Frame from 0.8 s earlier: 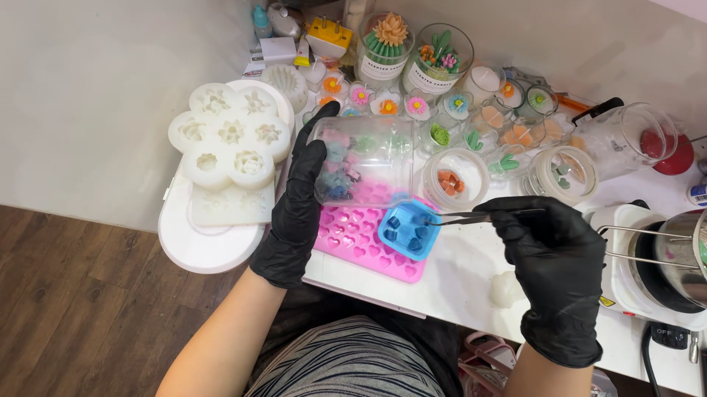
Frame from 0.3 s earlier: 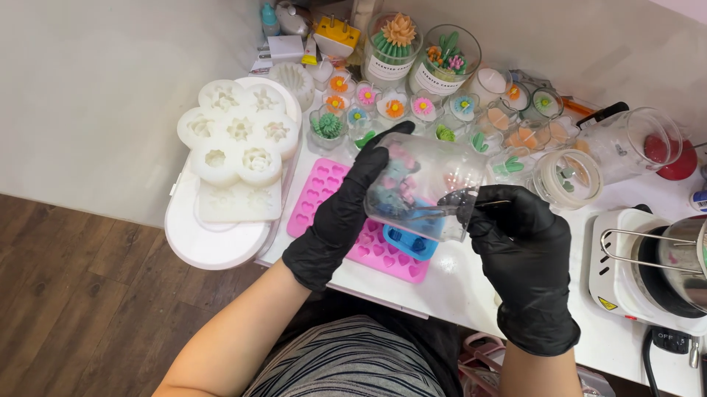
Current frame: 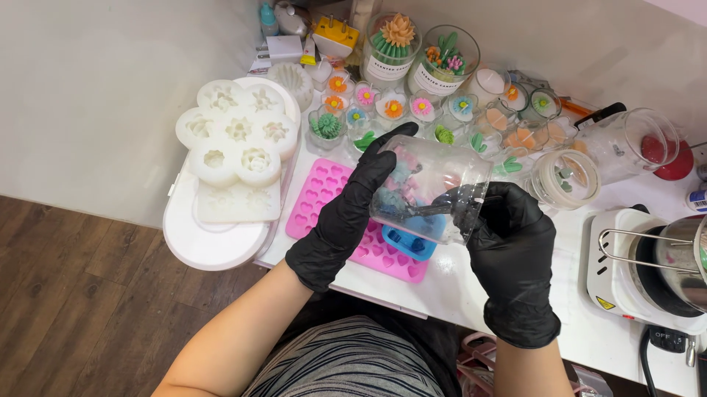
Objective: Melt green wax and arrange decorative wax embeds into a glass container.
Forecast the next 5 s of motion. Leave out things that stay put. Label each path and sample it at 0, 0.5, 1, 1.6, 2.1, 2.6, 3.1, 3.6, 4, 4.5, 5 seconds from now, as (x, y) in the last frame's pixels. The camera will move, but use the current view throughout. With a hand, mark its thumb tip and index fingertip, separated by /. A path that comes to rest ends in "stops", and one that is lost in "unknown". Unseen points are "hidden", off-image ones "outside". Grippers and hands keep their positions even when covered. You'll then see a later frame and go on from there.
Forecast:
clear glass jar with wax pieces: (429, 189) (377, 156) (433, 190) (442, 197) (387, 182) (388, 163) (433, 208) (433, 207) (423, 210) (352, 177) (402, 241)
metal tweezers: (447, 206) (498, 212) (464, 207) (450, 210) (526, 215) (643, 203) (562, 175) (485, 197) (475, 198) (487, 215) (610, 272)
small blue wax cube: hidden (435, 213) (412, 210) (438, 210) (461, 210) hidden hidden hidden hidden hidden hidden
left hand: (386, 157)/(409, 135) (330, 136)/(347, 110) (388, 160)/(408, 128) (402, 170)/(421, 133) (333, 160)/(365, 138) (335, 140)/(401, 157) (383, 173)/(426, 210) (379, 156)/(441, 213) (367, 161)/(408, 211) (277, 166)/(320, 163) (339, 189)/(365, 191)
right hand: (457, 213)/(469, 196) (521, 214)/(528, 206) (481, 219)/(487, 198) (459, 223)/(462, 200) (534, 216)/(543, 207) (614, 208)/(605, 204) (585, 172)/(599, 159) (481, 212)/(483, 190) (479, 201)/(482, 185) (508, 219)/(517, 201) (600, 260)/(616, 246)

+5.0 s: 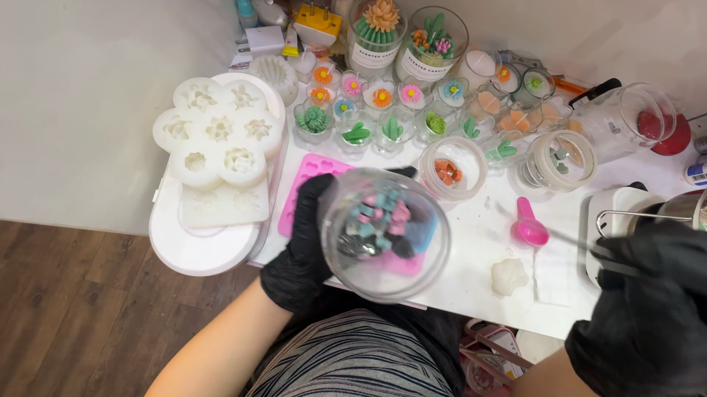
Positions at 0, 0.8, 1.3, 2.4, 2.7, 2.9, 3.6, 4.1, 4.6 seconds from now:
clear glass jar with wax pieces: (383, 234) (492, 312) (479, 272) stops
metal tweezers: (591, 251) (539, 282) (525, 262) (507, 250) (501, 248) (505, 249) (515, 262) (538, 265) (538, 274)
small blue tub of wax cubes: (411, 225) (411, 225) (411, 225) (291, 56) (316, 66) (326, 87) stops
white ribbed round mold: (273, 77) (273, 77) (273, 77) (273, 77) (273, 77) (273, 77) (273, 77) (308, 76) hidden
left hand: (316, 185)/(345, 183) (445, 261)/(444, 262) (413, 288)/(431, 246) (293, 75)/(302, 62) (296, 80)/(311, 70) (304, 94)/(317, 86) (262, 31)/outside (290, 38)/(285, 25) (398, 225)/(387, 213)
right hand: (581, 240)/(596, 225) (529, 295)/(523, 269) (505, 258)/(516, 230) (494, 251)/(488, 233) (492, 254)/(488, 232) (497, 254)/(495, 229) (514, 263)/(514, 238) (551, 275)/(557, 256) (540, 287)/(542, 260)

